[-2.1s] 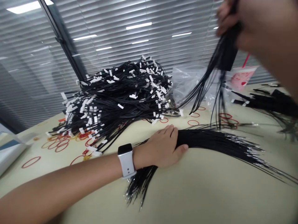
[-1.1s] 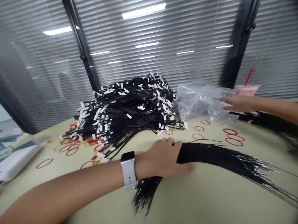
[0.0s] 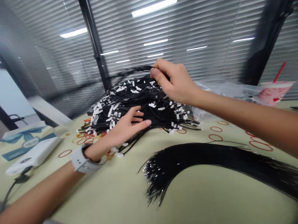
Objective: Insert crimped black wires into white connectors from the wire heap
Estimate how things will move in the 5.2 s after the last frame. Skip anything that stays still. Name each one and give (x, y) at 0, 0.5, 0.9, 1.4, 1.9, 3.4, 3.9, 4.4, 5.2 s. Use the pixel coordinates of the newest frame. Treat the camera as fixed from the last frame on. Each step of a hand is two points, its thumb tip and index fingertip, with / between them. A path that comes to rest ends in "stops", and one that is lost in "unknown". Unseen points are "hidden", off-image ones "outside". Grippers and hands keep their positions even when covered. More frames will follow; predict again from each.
thin black cable with a white connector at each end: (133, 70) (181, 122) (198, 139) (198, 139) (198, 140) (198, 136) stops
black wire harness with wide white connector: hidden hidden hidden hidden hidden (293, 90) outside outside (178, 65)
left hand: (150, 121)/(142, 106) (150, 132)/(151, 129) (153, 147)/(156, 136) (152, 149)/(154, 142) (152, 146)/(153, 140) unknown
right hand: (152, 69)/(153, 79) (191, 124)/(184, 120) (170, 173)/(172, 178) (164, 148)/(163, 151) (165, 144)/(167, 149) (287, 79)/(289, 81) unknown

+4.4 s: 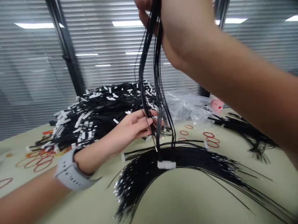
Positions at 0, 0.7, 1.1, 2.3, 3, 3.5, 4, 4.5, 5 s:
black wire harness with wide white connector: (223, 40) (143, 83) (141, 73) (129, 122) (120, 107) (114, 96) (123, 95) (130, 88) (144, 80)
left hand: (155, 117)/(157, 113) (152, 122)/(159, 126) (143, 137)/(144, 134) unknown

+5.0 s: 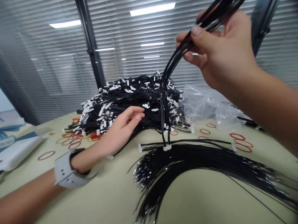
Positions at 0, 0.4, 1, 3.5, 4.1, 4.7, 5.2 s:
black wire harness with wide white connector: (171, 65) (172, 60) (212, 58) (233, 70) (223, 34) (212, 76) (199, 97)
left hand: (143, 117)/(146, 112) (173, 143)/(167, 137) (163, 146)/(169, 145) (171, 129)/(164, 117) (180, 101)/(176, 101) (154, 91)/(160, 82) (150, 87)/(158, 74)
right hand: (190, 33)/(203, 18) (204, 1)/outside (243, 2)/outside (223, 44)/(199, 37) (184, 82)/(168, 87) (192, 92)/(179, 90) (178, 111)/(166, 99)

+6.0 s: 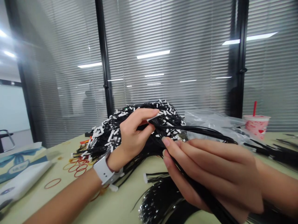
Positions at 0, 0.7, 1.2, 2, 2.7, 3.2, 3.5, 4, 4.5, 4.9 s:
black wire harness with wide white connector: (189, 140) (209, 116) (205, 101) (206, 101) (204, 103) (175, 86) (163, 87) (153, 90) (147, 86) (146, 104)
left hand: (151, 122)/(159, 114) (165, 125)/(166, 119) (173, 131)/(174, 123) (174, 135)/(175, 128) (171, 131)/(174, 121) (141, 106)/(139, 105) (131, 104)/(126, 103) (122, 104)/(119, 101) (117, 102)/(113, 98) (126, 104)/(124, 99)

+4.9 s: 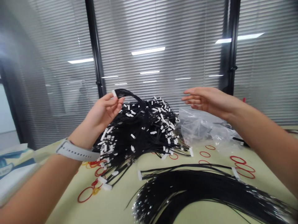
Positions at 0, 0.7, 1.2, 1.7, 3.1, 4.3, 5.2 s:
black wire harness with wide white connector: (139, 101) (193, 99) (186, 101) (168, 111) (127, 136) (155, 98) (169, 97)
left hand: (118, 101)/(114, 96) (164, 96)/(168, 100) (147, 107)/(144, 99) (123, 100)/(119, 93) (88, 72)/(86, 74) (107, 79)/(106, 76) (120, 82)/(125, 83)
right hand: (187, 93)/(183, 93) (197, 92)/(187, 86) (209, 86)/(199, 82) (204, 86)/(206, 85) (143, 181)/(136, 154) (209, 77)/(206, 70) (235, 59)/(238, 49)

